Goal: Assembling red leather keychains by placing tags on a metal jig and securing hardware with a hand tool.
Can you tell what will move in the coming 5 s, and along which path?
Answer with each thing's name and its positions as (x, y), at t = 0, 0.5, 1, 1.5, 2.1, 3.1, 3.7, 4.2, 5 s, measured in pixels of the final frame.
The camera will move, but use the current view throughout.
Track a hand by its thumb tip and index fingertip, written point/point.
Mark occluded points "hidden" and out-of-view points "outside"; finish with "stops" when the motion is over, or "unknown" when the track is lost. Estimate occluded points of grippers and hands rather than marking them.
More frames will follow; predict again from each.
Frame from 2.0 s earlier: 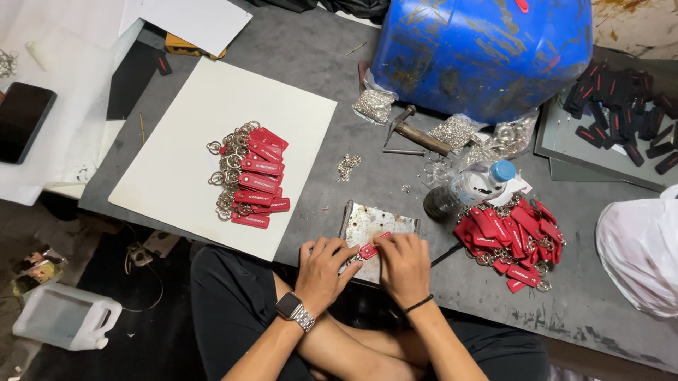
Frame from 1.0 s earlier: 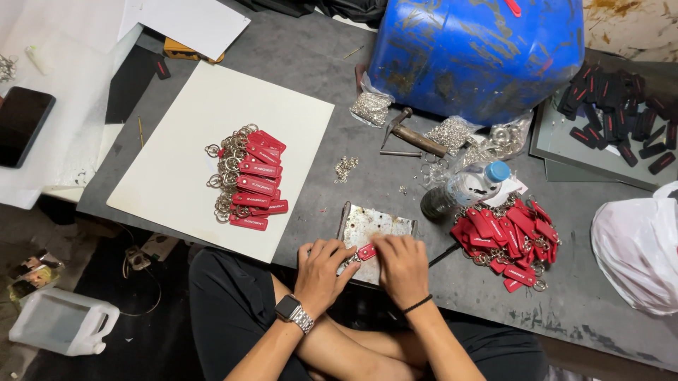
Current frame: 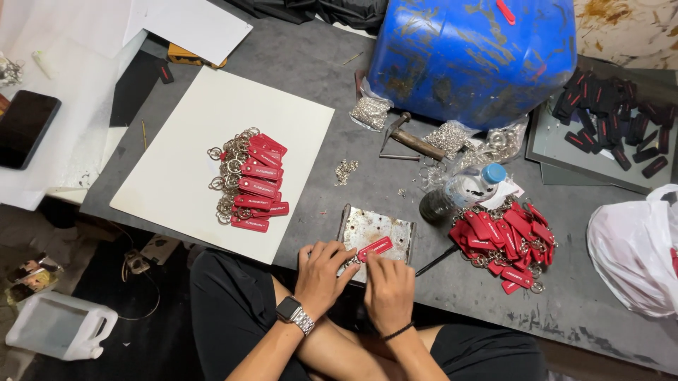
red leather keychain: (373, 249) (370, 252) (371, 250) (372, 248) (373, 247) (376, 245) (373, 249) (378, 255) (344, 264)
small orange-brown wiping pad: hidden hidden hidden hidden hidden hidden hidden (423, 265) (380, 255)
left hand: (356, 265)/(354, 253) (354, 268)/(352, 256) (356, 265)/(354, 253) (356, 263)/(354, 251) (354, 264)/(354, 251) (354, 265)/(355, 248) (358, 264)/(355, 251) (359, 263)/(361, 258) (317, 266)/(322, 261)
right hand: (369, 272)/(369, 250) (395, 249)/(397, 236) (391, 252)/(393, 236) (385, 255)/(385, 239) (375, 264)/(370, 249) (363, 271)/(358, 252) (395, 246)/(392, 231) (424, 276)/(421, 263) (389, 265)/(381, 251)

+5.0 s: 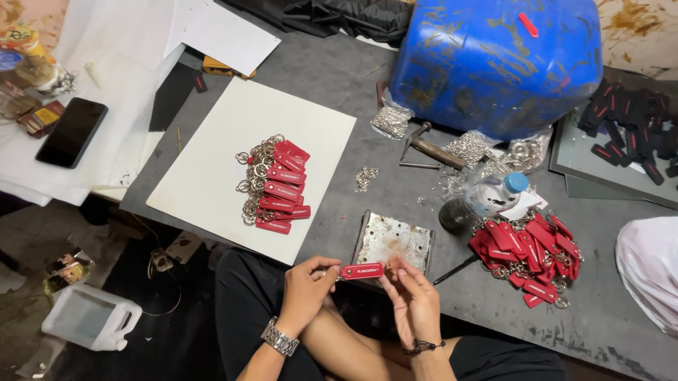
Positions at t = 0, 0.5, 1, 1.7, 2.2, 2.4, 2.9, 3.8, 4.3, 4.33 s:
red leather keychain: (360, 271) (315, 255) (277, 188) (289, 187) stops
red leather keychain: (539, 290) (539, 290) (539, 290) (539, 290) (539, 290) (539, 290) (539, 290) (539, 292) (489, 291) (478, 287)
small orange-brown wiping pad: (396, 264) (344, 249) (313, 189) (361, 264) (431, 298) (458, 307) (486, 313) (570, 313) (534, 318) (526, 316)
left hand: (334, 272)/(339, 267) (289, 256)/(292, 246) (249, 185)/(251, 170) (355, 269)/(358, 258) (434, 304)/(437, 300) (455, 301)/(459, 298) (487, 310)/(491, 313) (527, 292)/(526, 283) (482, 300)/(485, 296) (471, 297)/(473, 292)
right hand: (405, 274)/(398, 260) (354, 255)/(347, 244) (318, 195)/(317, 187) (372, 277)/(364, 263) (429, 314)/(420, 297) (466, 319)/(453, 303) (485, 327)/(473, 310) (574, 326)/(569, 315) (538, 335)/(532, 323) (532, 333)/(525, 321)

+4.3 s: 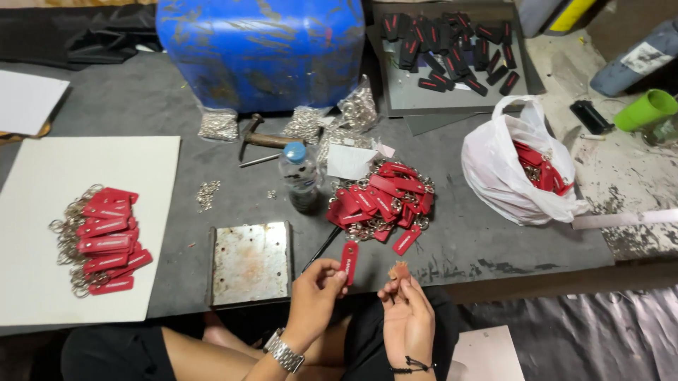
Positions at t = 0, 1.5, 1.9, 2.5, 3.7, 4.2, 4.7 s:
red leather keychain: (349, 262) (255, 265) stops
small orange-brown wiping pad: (399, 271) (327, 296) (332, 298) (350, 254) (319, 267) (328, 260) (340, 255)
clear plastic bottle with blue cap: (300, 178) (300, 178) (300, 178) (300, 178) (244, 267) (260, 256) (283, 174)
right hand: (407, 285)/(400, 276) (336, 306)/(327, 290) (342, 307)/(333, 294) (358, 265)/(349, 251) (321, 279)/(314, 263) (334, 272)/(325, 257) (347, 267)/(338, 252)

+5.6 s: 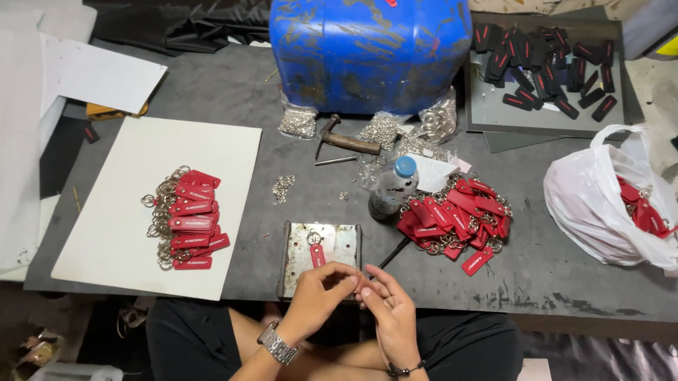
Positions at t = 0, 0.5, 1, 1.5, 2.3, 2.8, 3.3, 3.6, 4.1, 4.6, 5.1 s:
red leather keychain: (318, 255) (318, 255) (318, 255) (318, 255) (318, 255) (318, 255) (331, 263) (326, 266) (322, 267) stops
small orange-brown wiping pad: (361, 280) (341, 297) (332, 295) (335, 290) (331, 304) (350, 292) (366, 277) (346, 256) hidden hidden hidden
left hand: (354, 282)/(360, 278) (334, 307)/(338, 297) (327, 321)/(336, 301) (324, 301)/(323, 282) (321, 299)/(329, 300) (306, 261)/(314, 246) (320, 270)/(315, 255) (318, 283)/(313, 266) (317, 285)/(312, 274) stops
right hand: (367, 294)/(366, 269) (348, 301)/(347, 291) (339, 308)/(337, 291) (351, 301)/(343, 287) (344, 307)/(333, 300) (360, 299)/(350, 288) (373, 286)/(367, 277) (352, 267)/(348, 253) (341, 274)/(336, 251) (331, 279)/(328, 257) (338, 270)/(337, 249)

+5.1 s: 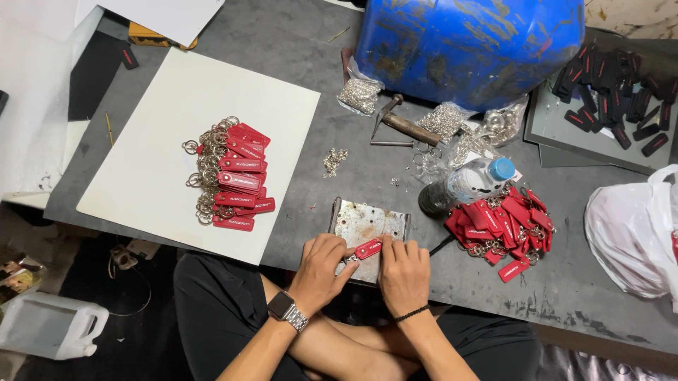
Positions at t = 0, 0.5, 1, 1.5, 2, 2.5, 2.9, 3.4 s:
right hand: (381, 253)/(385, 232) (377, 259)/(379, 236) (374, 257)/(370, 240) (370, 262)/(364, 242) (366, 271)/(363, 247) (370, 276)/(368, 251) (375, 264)/(375, 245) (365, 262)/(365, 240)

